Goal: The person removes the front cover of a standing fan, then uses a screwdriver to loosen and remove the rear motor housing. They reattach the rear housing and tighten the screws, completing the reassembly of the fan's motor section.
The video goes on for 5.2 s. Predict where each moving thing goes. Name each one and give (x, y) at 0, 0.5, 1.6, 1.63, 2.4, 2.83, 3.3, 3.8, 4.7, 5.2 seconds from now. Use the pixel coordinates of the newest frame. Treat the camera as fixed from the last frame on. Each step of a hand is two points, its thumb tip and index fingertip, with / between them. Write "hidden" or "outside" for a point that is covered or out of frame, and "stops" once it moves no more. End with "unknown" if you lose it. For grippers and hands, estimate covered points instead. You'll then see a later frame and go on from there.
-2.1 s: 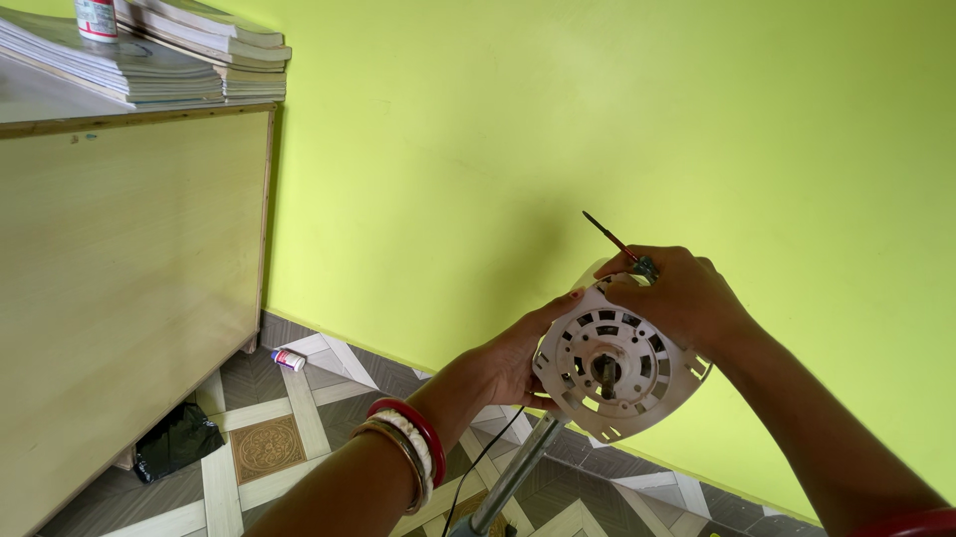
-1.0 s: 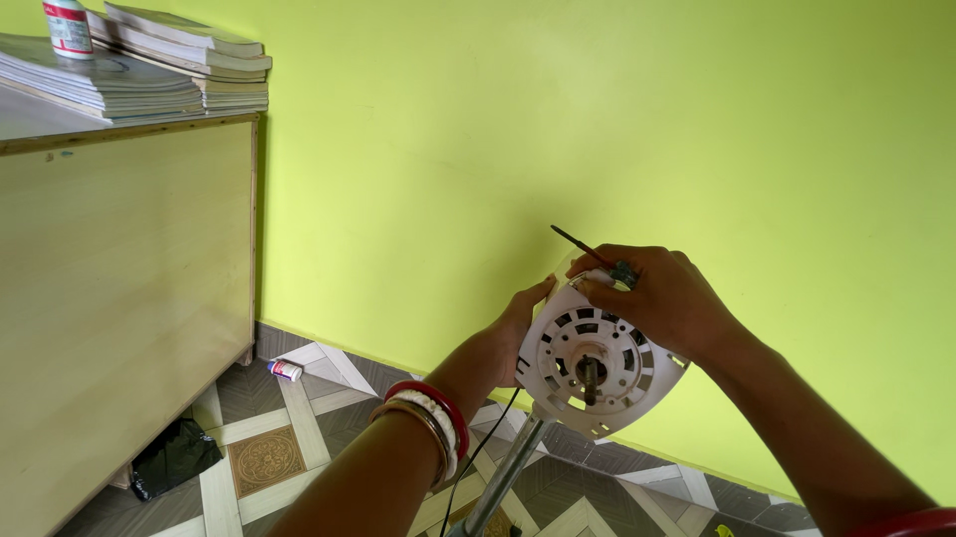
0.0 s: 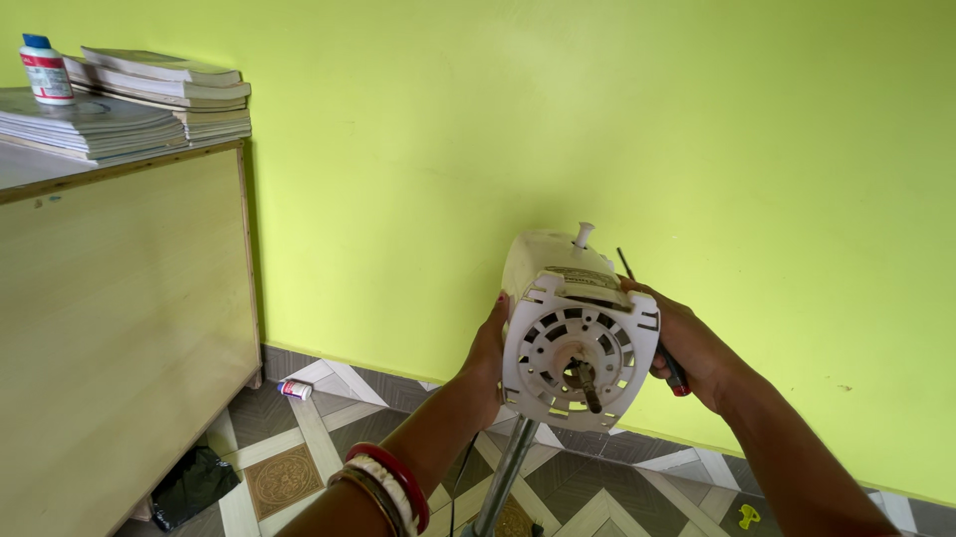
white plastic motor front cover: (578, 352) (592, 354) (593, 336) (592, 335) (590, 336) (589, 337) (584, 338) stops
red and green screwdriver: (657, 337) (695, 331) (664, 404) (662, 412) (665, 423) (656, 449) (658, 454) (669, 448) (646, 441) (648, 436)
left hand: (502, 295)/(514, 317) (523, 272)/(533, 272) (544, 278)/(514, 286) (546, 278)/(513, 286) (550, 277)/(512, 281) (540, 277)/(516, 272) (517, 288)/(495, 272) (517, 299)/(516, 276) (518, 292)/(518, 271) (534, 302)/(512, 270)
right hand: (632, 282)/(608, 296) (659, 310)/(653, 296) (670, 354)/(627, 369) (656, 362)/(626, 369) (632, 400)/(624, 381) (615, 419)/(616, 406) (607, 416)/(617, 398) (617, 409)/(625, 387) (627, 403)/(608, 379) (601, 410)/(608, 386)

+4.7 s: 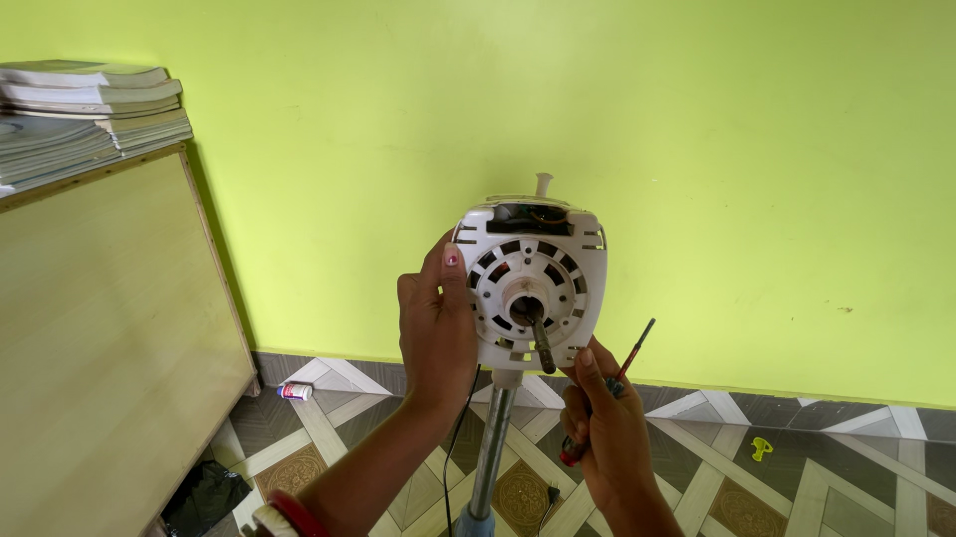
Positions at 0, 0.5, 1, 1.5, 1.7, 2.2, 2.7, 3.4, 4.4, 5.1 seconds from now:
white plastic motor front cover: (529, 291) (527, 292) (528, 298) (525, 298) (522, 299) (513, 299) (517, 304) (516, 298) (511, 299) (517, 303)
red and green screwdriver: (611, 388) (613, 383) (610, 387) (602, 389) (599, 390) (592, 399) (573, 410) (559, 406) (583, 398) (576, 414)
left hand: (448, 254)/(454, 233) (466, 262)/(450, 233) (474, 276)/(442, 224) (547, 235)/(510, 203) (592, 293)/(554, 204) (566, 302)/(575, 230) (580, 311)/(569, 230) (568, 296)/(568, 243) (562, 290)/(573, 231) (607, 227)/(569, 227)
right hand: (586, 353)/(571, 332) (562, 363)/(571, 339) (562, 364)/(566, 338) (558, 361)/(564, 339) (555, 359)/(561, 339) (554, 358)/(564, 345) (564, 356)/(561, 348) (555, 357)/(541, 353) (571, 353)/(572, 325) (554, 364)/(569, 352)

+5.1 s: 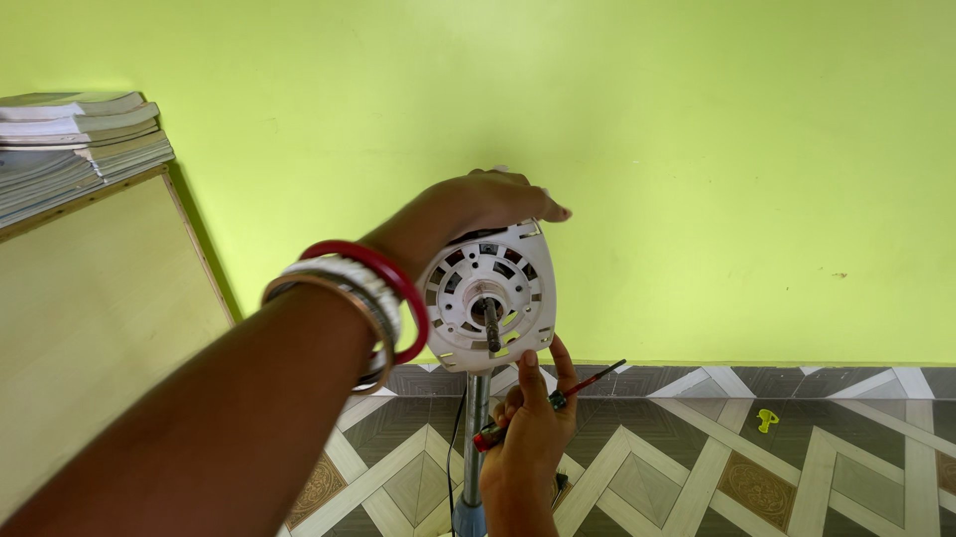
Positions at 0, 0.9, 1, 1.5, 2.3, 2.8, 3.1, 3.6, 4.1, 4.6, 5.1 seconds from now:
white plastic motor front cover: (487, 297) (473, 295) (466, 296) (460, 300) (473, 303) (478, 297) (475, 300) (478, 312) (489, 309) (482, 295) (483, 290)
red and green screwdriver: (553, 401) (548, 397) (545, 399) (543, 410) (545, 404) (541, 396) (541, 400) (568, 404) (616, 347) (604, 322) (601, 316)
left hand: (567, 213)/(535, 216) (547, 218)/(524, 204) (543, 215)/(522, 201) (535, 210)/(516, 190) (539, 209)/(520, 185) (565, 216)/(547, 188) (565, 234)/(542, 220) (491, 134)/(479, 169) (427, 310)/(400, 271) (422, 315)/(416, 293) (430, 302)/(417, 294)
right hand: (526, 354)/(543, 340) (522, 351)/(519, 350) (522, 350)/(522, 352) (513, 358)/(526, 345) (529, 358)/(520, 350) (532, 360)/(525, 349) (548, 363)/(538, 351) (568, 361)/(557, 367) (599, 331)/(592, 307) (550, 289)/(548, 283) (550, 282)/(552, 271)

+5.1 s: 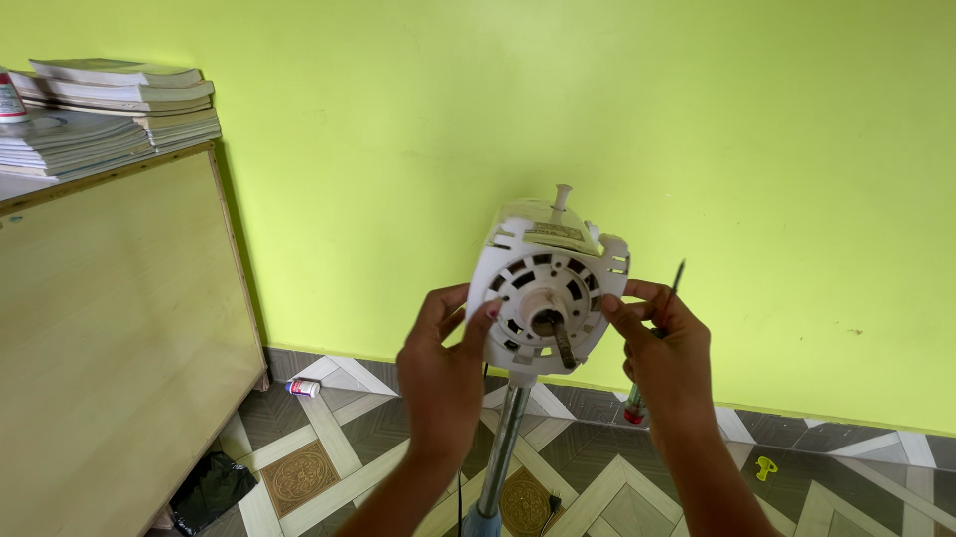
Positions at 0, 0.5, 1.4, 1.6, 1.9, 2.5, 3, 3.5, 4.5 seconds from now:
white plastic motor front cover: (545, 301) (552, 301) (559, 306) (557, 308) (551, 307) (547, 313) (544, 314) (537, 316) (531, 315)
red and green screwdriver: (656, 342) (647, 339) (630, 374) (649, 343) (643, 340) (645, 344) (653, 334) (648, 322) (640, 328)
left hand: (496, 305)/(479, 297) (505, 305)/(458, 263) (506, 281)/(488, 242) (495, 282)/(480, 244) (501, 285)/(484, 246) (504, 267)/(484, 239) (496, 264)/(479, 244) (517, 266)/(483, 261) (512, 263)/(483, 251)
right hand: (609, 302)/(610, 292) (613, 297)/(622, 283) (623, 306)/(594, 325) (632, 285)/(608, 289) (617, 290)/(604, 280) (621, 295)/(614, 268) (626, 273)/(609, 287) (613, 270)/(596, 270) (603, 267)/(593, 276)

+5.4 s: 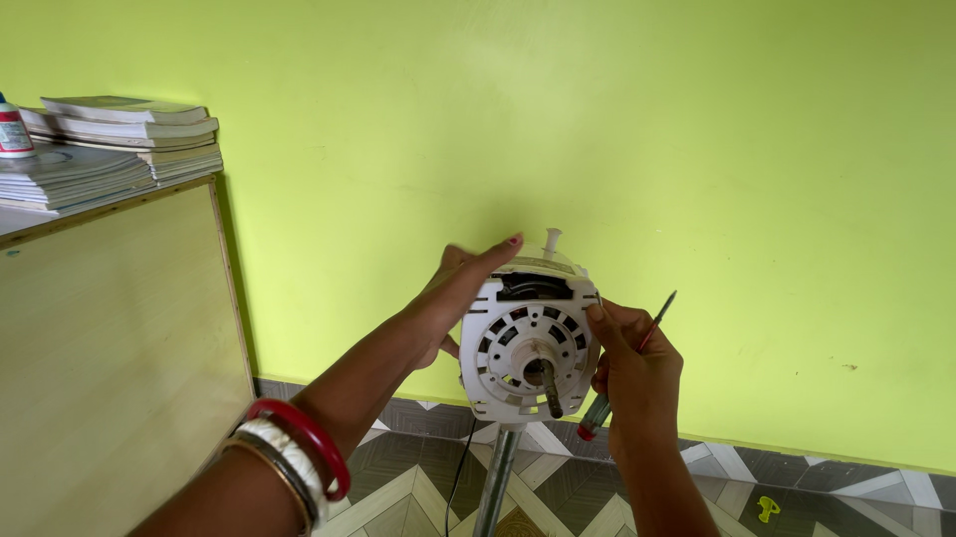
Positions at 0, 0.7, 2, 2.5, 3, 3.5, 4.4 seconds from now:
red and green screwdriver: (624, 367) (627, 371) (649, 340) (634, 314) (633, 312) (616, 315) (609, 345)
left hand: (517, 244)/(486, 265) (568, 291)/(559, 265) (561, 273)/(576, 266) (538, 276)/(560, 274) (543, 276)/(582, 252) (537, 279)/(597, 238) (547, 286)/(560, 273)
right hand: (595, 309)/(588, 317) (602, 309)/(595, 316) (599, 296)/(603, 294) (580, 300)/(593, 301) (582, 286)/(587, 290) (566, 294)/(583, 294) (561, 293)/(564, 291)

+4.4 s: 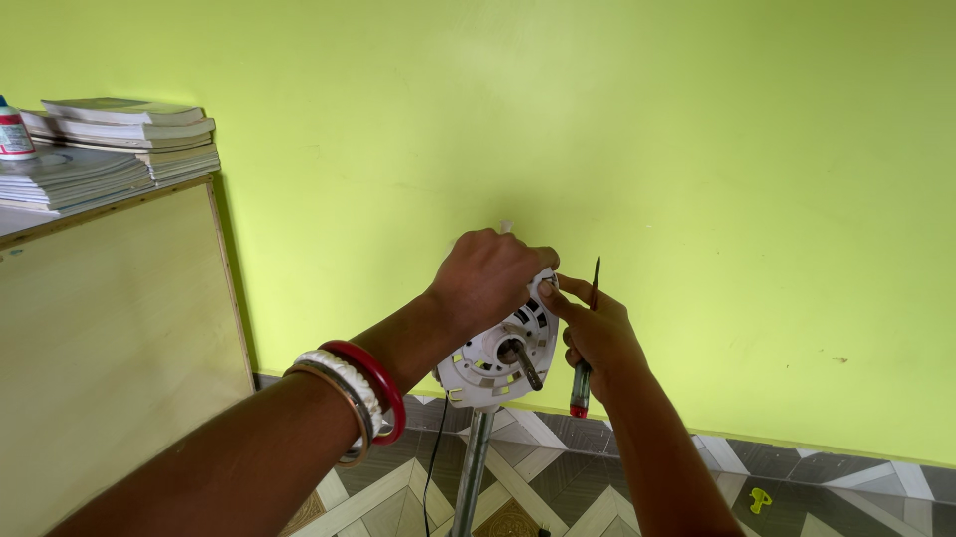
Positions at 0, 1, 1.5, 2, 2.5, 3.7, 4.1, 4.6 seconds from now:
red and green screwdriver: (589, 337) (584, 356) (603, 337) (605, 319) (603, 312) (583, 314) (589, 298) (596, 313)
left hand: (527, 279)/(540, 267) (510, 274)/(535, 254) (508, 268)/(539, 254) (513, 272)/(537, 259) (513, 276)/(538, 257) (518, 269)/(514, 269) (522, 260)/(524, 266) (508, 270)/(542, 248)
right hand: (541, 286)/(546, 285) (555, 312)/(558, 315) (561, 298)/(560, 297) (559, 296)/(560, 291) (559, 291)/(563, 282) (542, 274)/(566, 282) (553, 279)/(572, 282) (552, 291)/(563, 270)

